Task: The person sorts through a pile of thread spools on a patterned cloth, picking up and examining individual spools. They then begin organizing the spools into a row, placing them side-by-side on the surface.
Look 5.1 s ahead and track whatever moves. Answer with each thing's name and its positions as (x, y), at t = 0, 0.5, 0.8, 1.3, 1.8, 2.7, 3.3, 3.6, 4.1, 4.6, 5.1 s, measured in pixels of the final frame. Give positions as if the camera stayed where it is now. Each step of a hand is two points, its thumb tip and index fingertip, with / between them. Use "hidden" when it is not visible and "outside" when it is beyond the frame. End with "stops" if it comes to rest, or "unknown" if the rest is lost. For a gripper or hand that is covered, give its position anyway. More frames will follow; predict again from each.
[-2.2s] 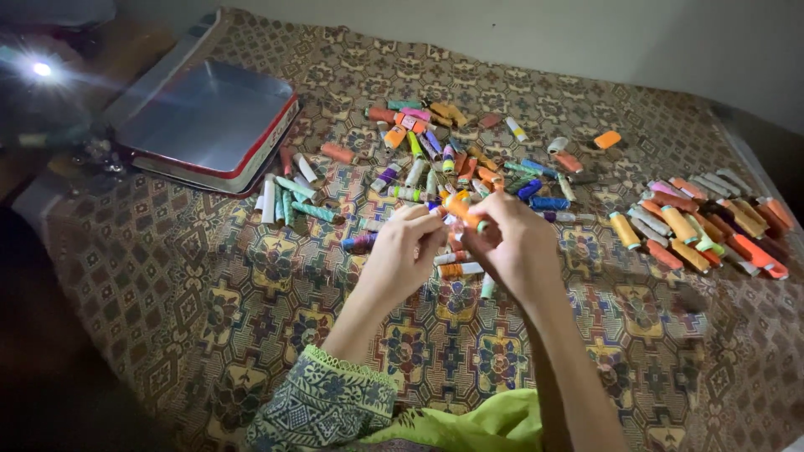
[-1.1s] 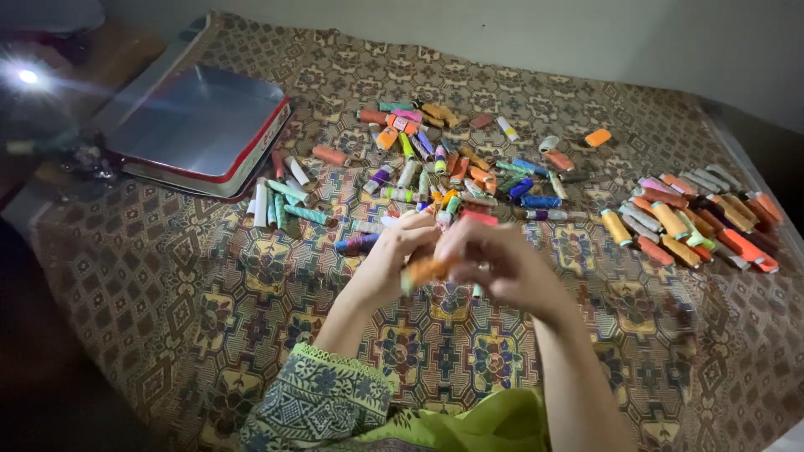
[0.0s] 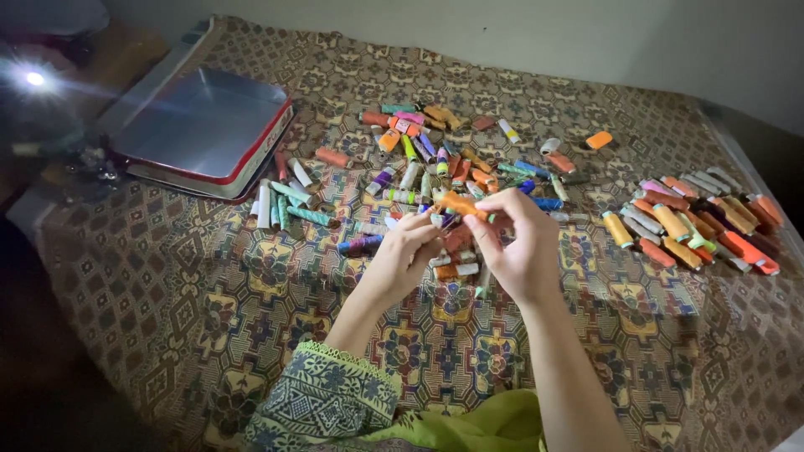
orange thread spool: (462, 206) (460, 204) (431, 283) (463, 223) (462, 220) (576, 182) (488, 189) (434, 285) (438, 286) (435, 268) (438, 253)
tangled clump of thread: hidden hidden hidden hidden hidden (409, 231) (396, 221) hidden hidden hidden hidden
left hand: (437, 245)/(438, 243) (446, 248)/(449, 248) (432, 252)/(439, 246) (417, 241)/(424, 246) (432, 246)/(438, 238) (396, 225)/(402, 223) (460, 234)/(469, 230) (428, 231)/(431, 237) (432, 245)/(437, 238) (433, 250)/(441, 241) (427, 231)/(429, 220)
right hand: (472, 216)/(482, 208) (467, 219)/(481, 216) (449, 281)/(447, 278) (479, 225)/(471, 215) (463, 228)/(472, 216) (585, 194)/(601, 191) (492, 198)/(507, 199) (454, 282)/(442, 276) (454, 296)/(450, 279) (447, 274)/(450, 266) (460, 256)/(444, 242)

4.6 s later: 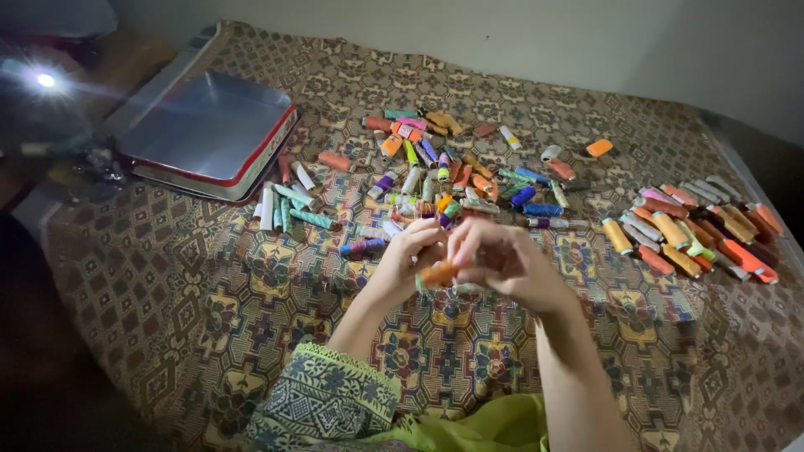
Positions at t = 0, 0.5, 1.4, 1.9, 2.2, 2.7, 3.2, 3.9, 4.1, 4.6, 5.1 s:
orange thread spool: (441, 272) (443, 257) (443, 220) (461, 216) (449, 248) (433, 242) (447, 249) (443, 235) (442, 230) (439, 217) (442, 218)
left hand: (438, 254)/(447, 245) (432, 235)/(435, 224) (437, 234)/(435, 239) (441, 240)/(439, 239) (414, 240)/(423, 230) (417, 241)/(419, 230) (423, 240)/(428, 233) (409, 230)/(405, 229) (420, 225)/(421, 214) (431, 228)/(432, 206) (428, 225)/(430, 213)
right hand: (452, 278)/(456, 271) (465, 260)/(449, 246) (446, 228)/(445, 218) (460, 218)/(463, 205) (449, 246)/(440, 234) (422, 251)/(435, 243) (426, 240)/(448, 248) (367, 291)/(391, 294) (418, 235)/(428, 237) (441, 225)/(447, 208) (439, 223)/(444, 207)

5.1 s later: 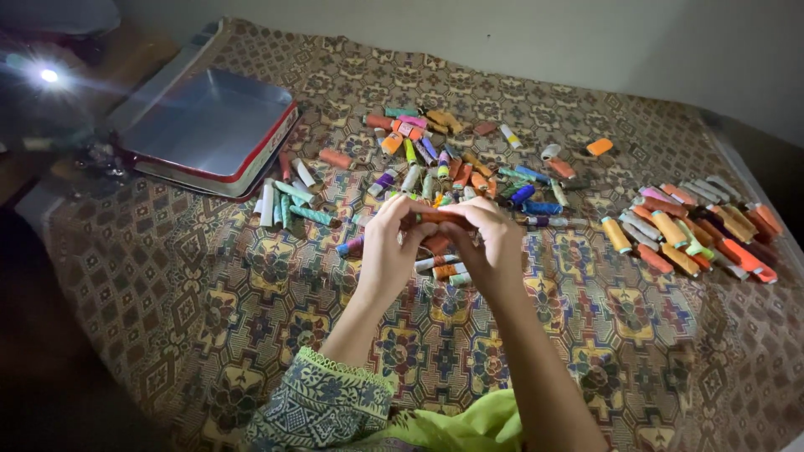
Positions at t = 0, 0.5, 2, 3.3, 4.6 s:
orange thread spool: (442, 218) (438, 219) (697, 296) (679, 295) (679, 295)
bright pink thread spool: (484, 230) (484, 230) (484, 230) (484, 230) (443, 240)
left hand: (428, 225)/(430, 212) (431, 226)/(431, 210) (667, 333)/(667, 294) (456, 269)/(462, 236) (432, 249)/(433, 229)
right hand: (438, 223)/(444, 207) (444, 222)/(450, 211) (706, 306)/(721, 304) (510, 226)/(513, 226) (441, 252)/(447, 234)

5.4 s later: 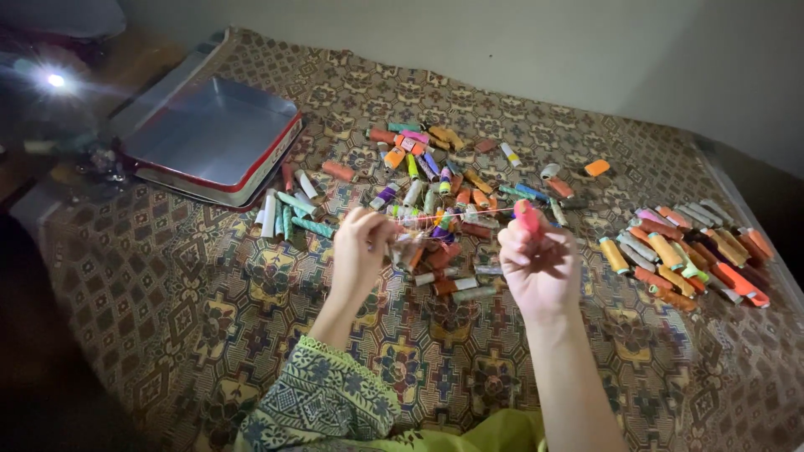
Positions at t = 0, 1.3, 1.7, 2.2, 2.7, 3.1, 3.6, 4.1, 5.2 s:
bright pink thread spool: (529, 220) (513, 214) (517, 221) (483, 241) (468, 268) (466, 261) (446, 263) (462, 236) (455, 239)
left hand: (389, 227)/(394, 226) (459, 283)/(459, 283) (442, 268)/(444, 275) (447, 264)/(449, 281) (437, 261)/(437, 271) (437, 255)/(439, 268) (437, 262)/(443, 259) (433, 256)/(444, 259) (447, 249)/(445, 257)
right hand: (542, 221)/(525, 212) (534, 224)/(524, 221) (541, 224)/(518, 228) (491, 253)/(493, 248) (475, 275)/(478, 267) (475, 267)/(481, 266) (459, 267)/(462, 265) (454, 249)/(468, 242) (479, 237)/(472, 245)

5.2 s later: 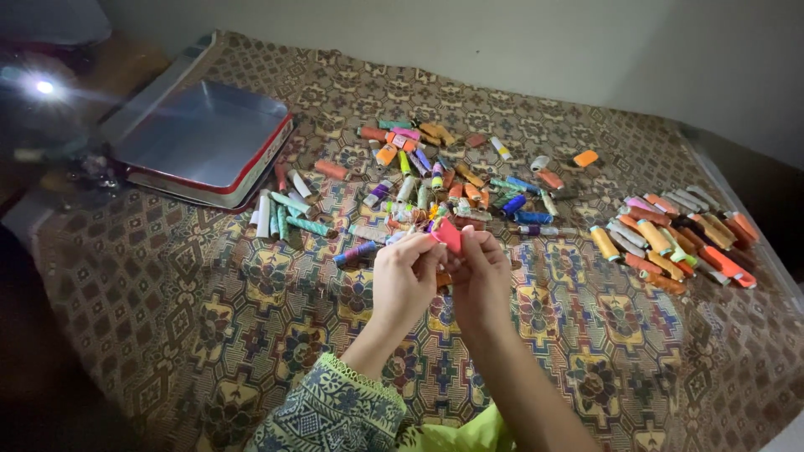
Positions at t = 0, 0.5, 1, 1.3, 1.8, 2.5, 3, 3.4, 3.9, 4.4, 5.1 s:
bright pink thread spool: (448, 235) (445, 249) (439, 234) (440, 234) (443, 237) (561, 248) (653, 295) stops
left hand: (439, 244)/(438, 253) (427, 227)/(432, 231) (438, 243)/(437, 221) (431, 242)/(436, 221) (427, 245)/(438, 223) (551, 257)/(542, 249) (635, 291)/(621, 279) (636, 264)/(605, 237) (663, 263)/(628, 228) (657, 252)/(635, 211) (492, 232)/(480, 189)
right hand: (472, 232)/(465, 240) (459, 229)/(453, 244) (443, 241)/(449, 216) (446, 239)/(451, 219) (444, 246)/(450, 223) (571, 259)/(563, 238) (681, 319)/(675, 298) (696, 295)/(714, 288) (668, 273)/(701, 258) (667, 263)/(701, 232) (500, 234)/(512, 192)

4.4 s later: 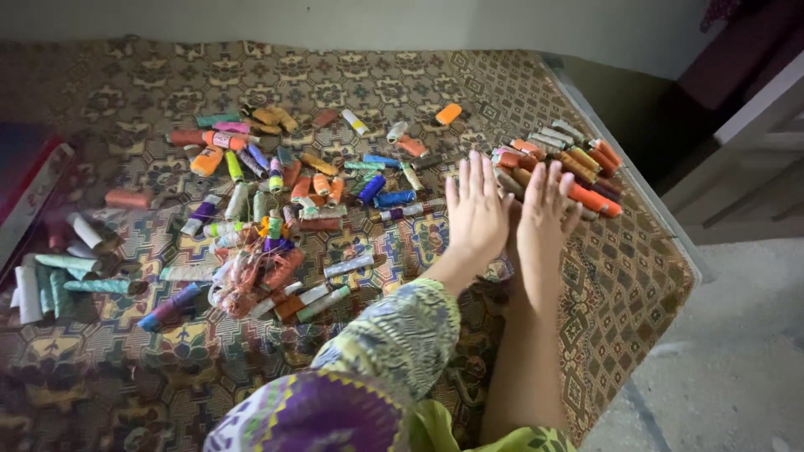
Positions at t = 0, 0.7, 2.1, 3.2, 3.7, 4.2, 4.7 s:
blue thread spool: (394, 198) hidden (318, 197) (167, 225) (77, 234) (248, 252) (265, 230)
purple and white thin spool: (402, 212) hidden hidden (380, 205) (396, 202) (374, 222) (374, 222)
left hand: (509, 191)/(483, 155) (333, 215)/(304, 170) (262, 256)/(244, 216) (195, 232)/(181, 212) (89, 233)/(101, 214) (266, 256)/(257, 232) (264, 248)/(267, 250)
right hand: (521, 198)/(543, 162) (352, 212)/(349, 164) (322, 200)/(319, 189) (391, 188)/(388, 192) (419, 194)/(412, 191) (258, 255)/(241, 225) (299, 224)/(285, 216)

